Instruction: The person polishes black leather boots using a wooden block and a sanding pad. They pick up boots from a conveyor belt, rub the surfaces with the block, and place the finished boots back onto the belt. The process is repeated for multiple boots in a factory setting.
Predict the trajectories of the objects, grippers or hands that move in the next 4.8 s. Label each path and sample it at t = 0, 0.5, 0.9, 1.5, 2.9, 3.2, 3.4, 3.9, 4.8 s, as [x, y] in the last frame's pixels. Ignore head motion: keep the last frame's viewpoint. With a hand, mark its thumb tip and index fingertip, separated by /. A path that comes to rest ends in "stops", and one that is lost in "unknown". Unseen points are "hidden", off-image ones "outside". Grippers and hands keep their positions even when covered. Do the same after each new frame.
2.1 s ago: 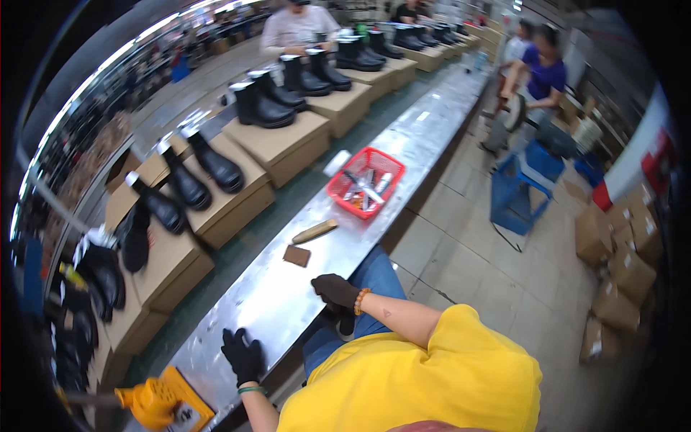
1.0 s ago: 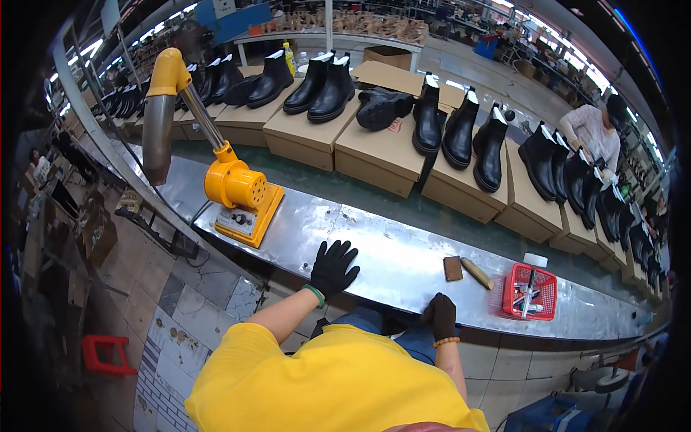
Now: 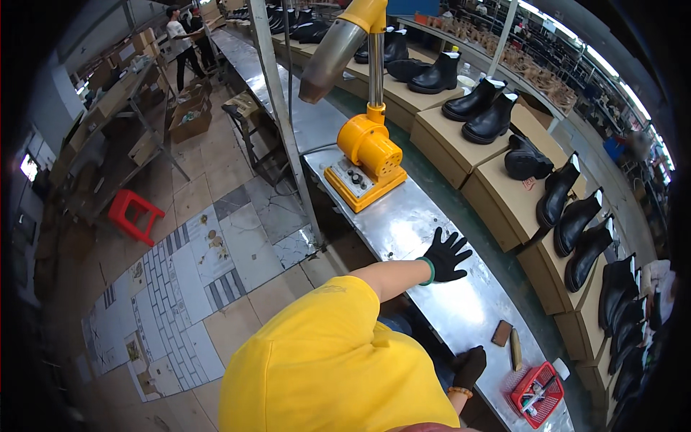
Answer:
black leather ankle boot: hidden hidden [659, 287] [659, 287] [646, 319] [583, 315] [489, 292] [450, 280] [370, 227]
right hand: [474, 346]/[468, 355] [472, 346]/[469, 346] [467, 345]/[462, 345] [592, 329]/[593, 329] [624, 376]/[625, 370] [566, 388]/[568, 366] [529, 347]/[523, 333] [541, 247]/[541, 249] [457, 295]/[459, 291]

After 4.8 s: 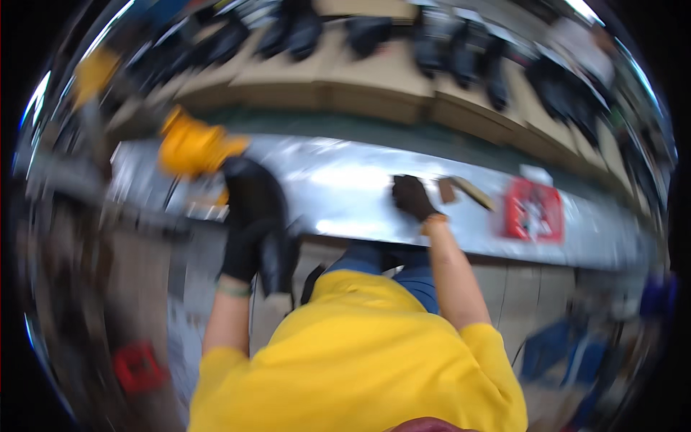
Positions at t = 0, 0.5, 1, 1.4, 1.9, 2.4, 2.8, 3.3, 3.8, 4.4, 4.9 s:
black leather ankle boot: [262, 216] [213, 244] [173, 242] [165, 237] [164, 235] [181, 239] [272, 192] [314, 181] [342, 186] [386, 181] [387, 177]
tapered wooden polishing block: [472, 192] [472, 192] [472, 192] [472, 192] [472, 192] [472, 192] [472, 192] [453, 186] [489, 157] [488, 128] [480, 117]
left hand: [267, 223]/[259, 200] [216, 237]/[168, 233] [167, 228]/[131, 229] [152, 228]/[135, 226] [150, 226]/[132, 224] [148, 235]/[156, 222] [255, 185]/[260, 167] [314, 162]/[305, 133] [368, 154]/[364, 117] [433, 164]/[429, 130] [436, 156]/[434, 130]
right hand: [392, 193]/[391, 189] [405, 181]/[403, 189] [406, 179]/[404, 188] [403, 179]/[402, 187] [401, 179]/[399, 186] [401, 181]/[401, 186] [411, 202]/[410, 203] [454, 180]/[455, 179] [490, 138]/[481, 135] [526, 113]/[500, 109] [501, 87]/[485, 97]

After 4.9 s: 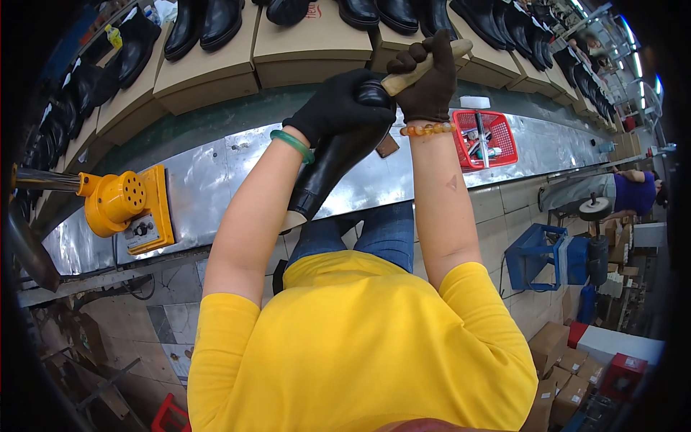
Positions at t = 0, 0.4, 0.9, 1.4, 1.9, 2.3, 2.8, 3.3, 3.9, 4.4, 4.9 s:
black leather ankle boot: [340, 149] [339, 146] [344, 147] [351, 150] [355, 157] [352, 157] [344, 161] [305, 144] [312, 160] [283, 151] [284, 147]
tapered wooden polishing block: [426, 67] [416, 59] [419, 57] [429, 78] [437, 79] [427, 67] [418, 62] [417, 120] [418, 135] stops
left hand: [387, 116]/[378, 88] [388, 117]/[381, 87] [392, 122]/[388, 89] [391, 132]/[388, 97] [393, 144]/[391, 106] [389, 143]/[386, 109] [373, 139]/[368, 102] [299, 93]/[275, 80] [313, 123]/[274, 104] [247, 101]/[224, 100] [237, 108]/[221, 95]
right hand: [447, 34]/[429, 46] [416, 23]/[413, 38] [405, 26]/[410, 41] [443, 45]/[433, 58] [434, 43]/[432, 60] [406, 40]/[410, 54] [398, 30]/[399, 41] [408, 99]/[411, 106] [408, 135]/[418, 124] [405, 149]/[410, 144] [371, 175]/[369, 157]

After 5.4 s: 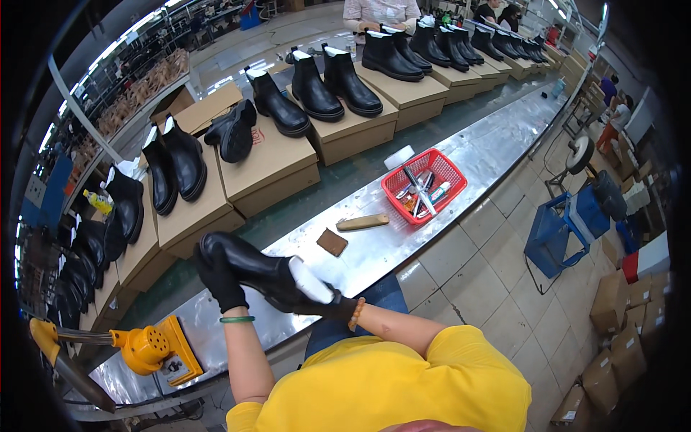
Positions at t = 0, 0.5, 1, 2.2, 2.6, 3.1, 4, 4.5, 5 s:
black leather ankle boot: [270, 275] [412, 92] [371, 56] [363, 58] [363, 58] hidden hidden hidden hidden
black leather ankle boot: [233, 131] [233, 131] [233, 131] [235, 129] [221, 147] [242, 260] [249, 309] [246, 314] [251, 297]
tapered wooden polishing block: [363, 222] [363, 222] [363, 222] [354, 227] [364, 227] [330, 264] [317, 310] [316, 291] [329, 280]
left hand: [215, 245]/[196, 242] [349, 264]/[330, 233] [351, 265]/[339, 243] [236, 147]/[218, 140] [195, 141]/[193, 131] [164, 262]/[162, 239] [214, 334]/[186, 312] [206, 338]/[198, 308] [237, 307]/[244, 293]
right hand: [300, 304]/[298, 275] [432, 110]/[430, 105] [378, 55]/[394, 54] [356, 235]/[353, 218] [366, 231]/[366, 213] [328, 265]/[312, 256] [311, 308]/[294, 288] [308, 308]/[299, 292] [311, 300]/[306, 289]

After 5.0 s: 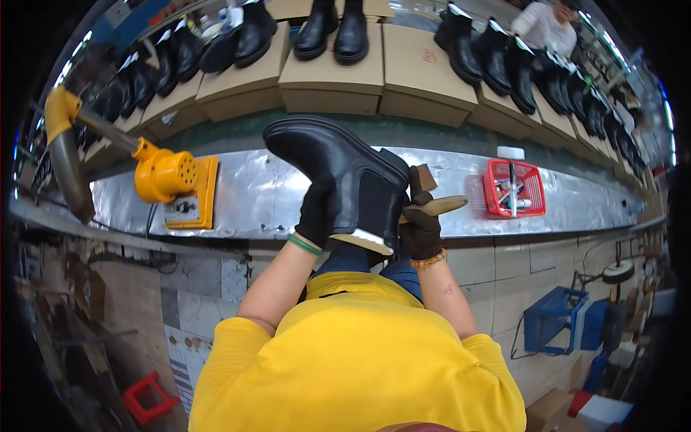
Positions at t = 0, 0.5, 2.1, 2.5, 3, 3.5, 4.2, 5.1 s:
black leather ankle boot: [348, 178] [330, 176] [156, 268] [143, 269] [142, 271] [155, 266] [167, 261] [376, 205]
tapered wooden polishing block: [434, 208] [441, 213] [441, 211] [443, 206] [440, 207] [440, 208] [438, 207] [427, 142]
left hand: [323, 179]/[335, 172] [298, 167]/[319, 154] [158, 253]/[145, 221] [151, 263]/[119, 260] [138, 263]/[133, 261] [139, 255]/[147, 255] [157, 255]/[153, 243] [387, 212]/[365, 153]
right hand: [403, 215]/[411, 202] [423, 214]/[427, 200] [428, 208]/[428, 196] [434, 203]/[430, 190] [433, 203]/[428, 190] [432, 205]/[427, 190] [448, 200]/[430, 187] [410, 141]/[412, 120]

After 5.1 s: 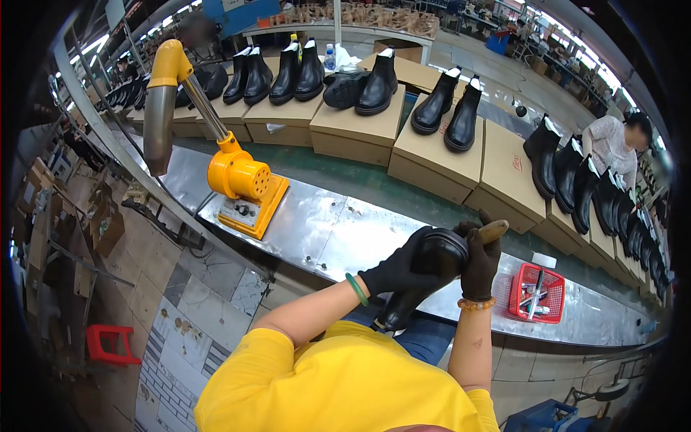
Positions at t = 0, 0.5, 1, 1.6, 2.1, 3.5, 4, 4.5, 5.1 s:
black leather ankle boot: [423, 275] [428, 269] [436, 264] [443, 258] [443, 260] [446, 269] [441, 263] [445, 258] [445, 256]
tapered wooden polishing block: [486, 235] [521, 230] [515, 213] [521, 209] [516, 195] [514, 200] [518, 206] [521, 208] [517, 195]
left hand: [434, 284]/[431, 228] [459, 264]/[464, 225] [471, 254]/[474, 218] [481, 247]/[483, 217] [482, 244]/[488, 217] [487, 255]/[495, 235] [482, 249]/[489, 225] [481, 242]/[485, 221] [481, 239]/[485, 220]
right hand: [473, 231]/[479, 213] [527, 219]/[524, 207] [542, 198]/[523, 196] [550, 185]/[529, 193] [505, 170]/[505, 178] [499, 179]/[501, 191] [527, 178]/[521, 194] [534, 183]/[526, 193] [508, 172]/[508, 184]

